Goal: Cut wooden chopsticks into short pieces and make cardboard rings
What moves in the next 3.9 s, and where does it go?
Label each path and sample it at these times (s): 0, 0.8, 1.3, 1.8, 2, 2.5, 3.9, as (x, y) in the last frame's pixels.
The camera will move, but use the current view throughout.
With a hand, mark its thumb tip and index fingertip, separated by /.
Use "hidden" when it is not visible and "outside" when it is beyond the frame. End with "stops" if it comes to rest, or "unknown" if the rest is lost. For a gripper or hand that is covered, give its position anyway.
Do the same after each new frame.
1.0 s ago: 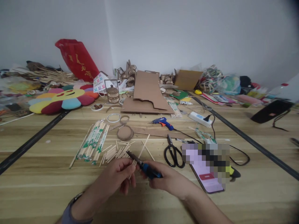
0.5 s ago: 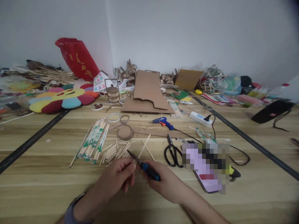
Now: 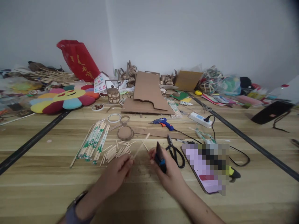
blue and black pliers: (160, 157) (145, 162) (153, 160) (163, 149) (157, 158) (146, 167) (142, 164)
long wooden chopstick: (142, 146) (142, 166) (144, 172) (152, 157) (146, 166) hidden (139, 157)
short chopstick piece: hidden hidden hidden (130, 165) (132, 155) hidden hidden
left hand: (135, 158)/(131, 170) (132, 172)/(136, 173) (140, 172)/(138, 183) (133, 162)/(132, 176) (136, 155)/(135, 165) (145, 168)/(143, 176) (143, 165)/(144, 167)
right hand: (151, 160)/(149, 157) (149, 169)/(147, 164) (147, 168)/(149, 168) (151, 157)/(154, 158) (148, 163)/(147, 162) (149, 175)/(139, 152) (138, 179)/(140, 149)

